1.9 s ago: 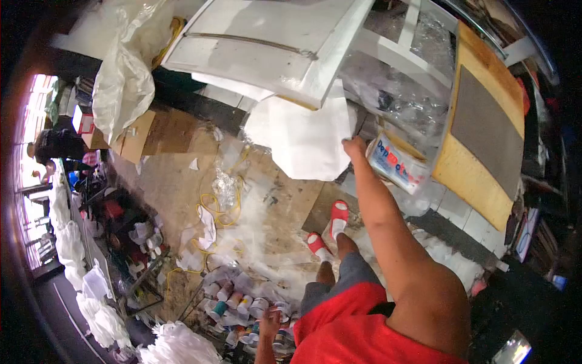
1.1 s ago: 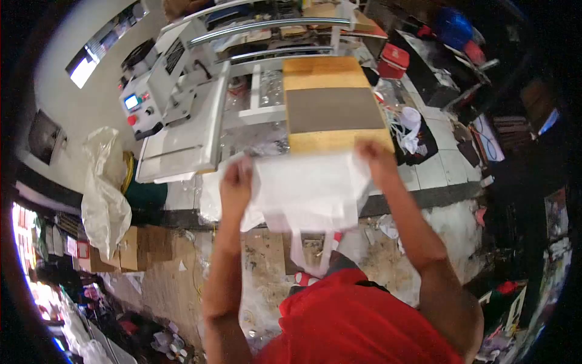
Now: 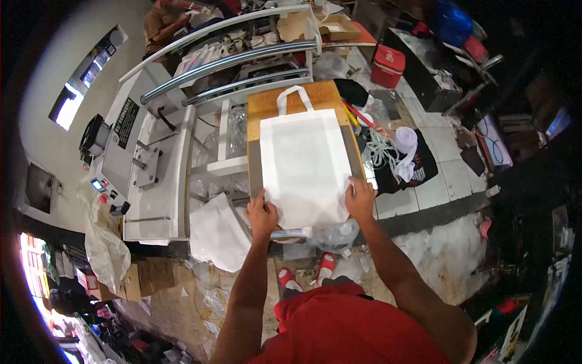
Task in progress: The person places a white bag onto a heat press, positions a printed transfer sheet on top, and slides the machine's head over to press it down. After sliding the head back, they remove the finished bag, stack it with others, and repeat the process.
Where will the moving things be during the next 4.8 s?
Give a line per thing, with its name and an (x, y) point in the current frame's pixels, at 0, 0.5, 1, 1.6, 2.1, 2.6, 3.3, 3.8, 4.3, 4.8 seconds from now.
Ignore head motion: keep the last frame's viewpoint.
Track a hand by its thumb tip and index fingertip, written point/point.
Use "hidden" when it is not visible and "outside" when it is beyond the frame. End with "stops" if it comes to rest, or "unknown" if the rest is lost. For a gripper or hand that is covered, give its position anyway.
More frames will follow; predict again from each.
printed logo transfer sheet: (282, 225) (282, 225) (282, 225) (282, 225) (280, 224) (277, 254) (305, 195) (301, 160) stops
left hand: (269, 203)/(264, 189) (267, 203)/(262, 190) (262, 203)/(259, 193) (268, 347)/(265, 345) (254, 330)/(252, 327) (253, 295)/(244, 285) (278, 198)/(274, 195) (277, 169)/(271, 165) (276, 180)/(270, 169) (275, 181)/(271, 169)
right hand: (351, 186)/(351, 176) (350, 186)/(351, 176) (352, 185)/(353, 176) (288, 225)/(287, 219) (285, 214)/(285, 211) (285, 247)/(282, 246) (330, 170)/(331, 157) (329, 169)/(336, 153) (328, 174)/(330, 160) (327, 174)/(330, 158)

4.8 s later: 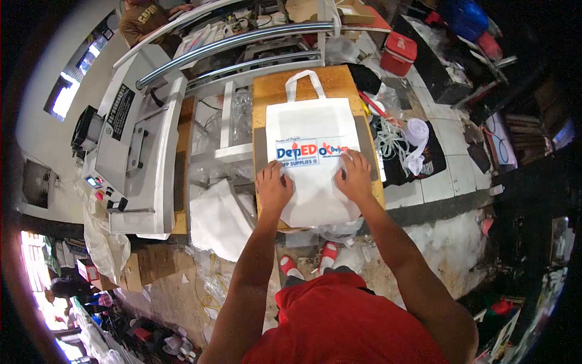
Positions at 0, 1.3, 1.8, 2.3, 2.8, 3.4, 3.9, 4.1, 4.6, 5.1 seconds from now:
printed logo transfer sheet: (312, 152) (314, 152) (314, 152) (314, 153) (306, 153) (311, 153) (318, 154) (340, 152) hidden hidden
sliding heat press head: (136, 148) (136, 148) (136, 148) (136, 148) (125, 161) (141, 151) (202, 143) (246, 143) (304, 134) (284, 115)
left hand: (284, 174)/(280, 161) (284, 175)/(282, 162) (284, 175)/(281, 162) (282, 175)/(279, 164) (125, 210)/(113, 210) (137, 205)/(130, 199) (213, 197)/(206, 194) (260, 196)/(252, 191) (245, 246)/(243, 237) (151, 238)/(153, 243)
right hand: (341, 169)/(344, 152) (343, 168)/(347, 152) (342, 168)/(347, 152) (342, 168)/(348, 151) (341, 168)/(349, 148) (342, 169)/(352, 148) (343, 167)/(355, 145) (354, 161)/(365, 141) (298, 205)/(303, 182) (335, 171)/(341, 167)

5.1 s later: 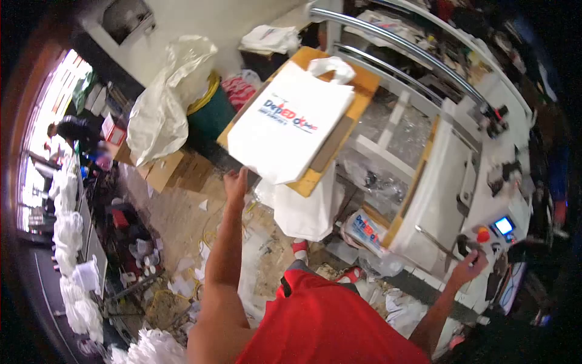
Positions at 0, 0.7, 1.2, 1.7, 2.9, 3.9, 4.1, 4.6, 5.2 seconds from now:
sliding heat press head: (473, 187) (466, 190) (453, 199) hidden hidden hidden hidden (466, 202) (466, 202)
bunch of printed white tote bags: (289, 121) (286, 123) (204, 297) outside hidden hidden hidden hidden hidden
left hand: (243, 166)/(236, 169) (256, 153)/(249, 148) (178, 310)/(167, 295) outside/(136, 357) unknown
right hand: (474, 249)/(477, 248) (477, 246)/(478, 247) (467, 240)/(477, 240) (286, 315)/(286, 305) (239, 324)/(239, 315) (263, 306)/(264, 299) (277, 291)/(278, 285) (317, 270)/(319, 270) (326, 217)/(333, 218)

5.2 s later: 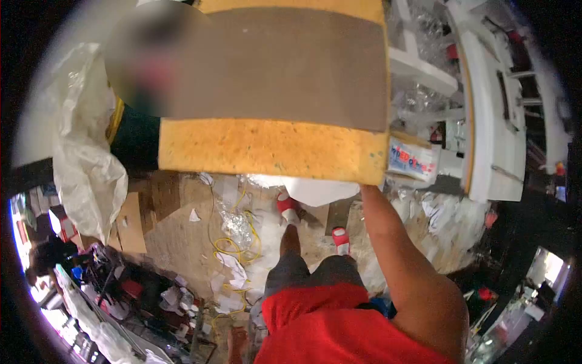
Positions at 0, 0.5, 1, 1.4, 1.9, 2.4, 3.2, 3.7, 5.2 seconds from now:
white tote bag: (320, 189) (320, 190) (320, 191) (346, 301) hidden (276, 56) (275, 70) stops
left hand: (243, 326)/(241, 324) (218, 300)/(219, 299) (245, 282)/(237, 271) (309, 295)/(289, 268) unknown
right hand: (349, 163)/(357, 160) (344, 171)/(353, 169) (350, 198)/(352, 188) (387, 297)/(406, 273) unknown

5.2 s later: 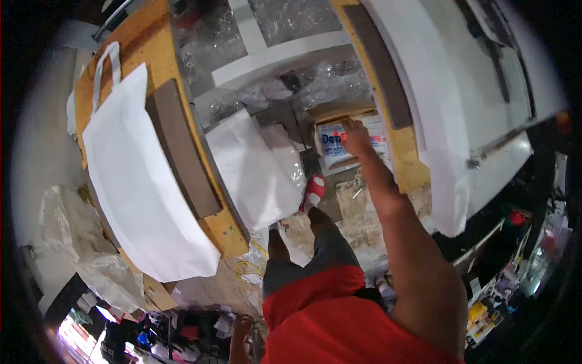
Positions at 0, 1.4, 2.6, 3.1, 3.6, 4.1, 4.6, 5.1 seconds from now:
sliding heat press head: (473, 82) (473, 82) (473, 82) (473, 82) (473, 82) (473, 82) (454, 10) (316, 10)
printed logo transfer sheet: (350, 141) (144, 206) (122, 202) stops
left hand: (251, 317)/(249, 315) (117, 230)/(108, 217) (113, 231)/(102, 221) (112, 232)/(100, 222) (112, 232)/(100, 221) (106, 236)/(95, 225) (102, 240)/(95, 231) (102, 239)/(96, 233)
right hand: (344, 138)/(344, 122) (151, 248)/(148, 215) (150, 214)/(139, 198) (149, 216)/(139, 200) (151, 215)/(139, 198) (501, 140)/(540, 135) (509, 114)/(526, 103) (244, 307)/(311, 304)

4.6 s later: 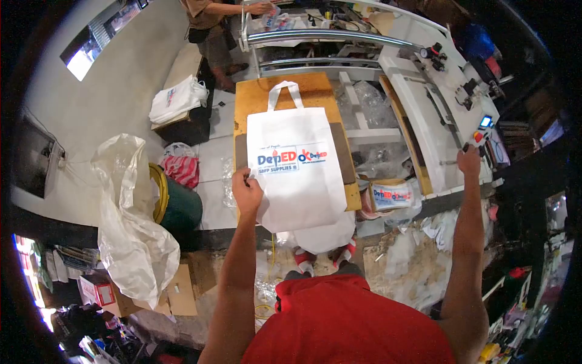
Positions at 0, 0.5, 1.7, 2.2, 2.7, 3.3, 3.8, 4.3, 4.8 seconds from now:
sliding heat press head: (446, 114) (399, 118) (293, 148) stops
white tote bag: (324, 237) (324, 237) (324, 237) (314, 223) (316, 221) (324, 224) (417, 277) (485, 236) (475, 101)
left hand: (248, 177)/(248, 168) (249, 176)/(249, 169) (321, 344)/(318, 346) (379, 356)/(378, 357) (390, 356)/(388, 359) (381, 355)/(377, 356) (376, 309)/(380, 298) (447, 228)/(443, 218) (450, 124)/(447, 118)
right hand: (461, 149)/(469, 142) (407, 154)/(417, 156) (353, 237)/(354, 235) (334, 219)/(349, 206) (340, 216)/(352, 206) (342, 209)/(347, 203) (429, 259)/(421, 251) (486, 217)/(480, 203) (479, 125)/(476, 121)

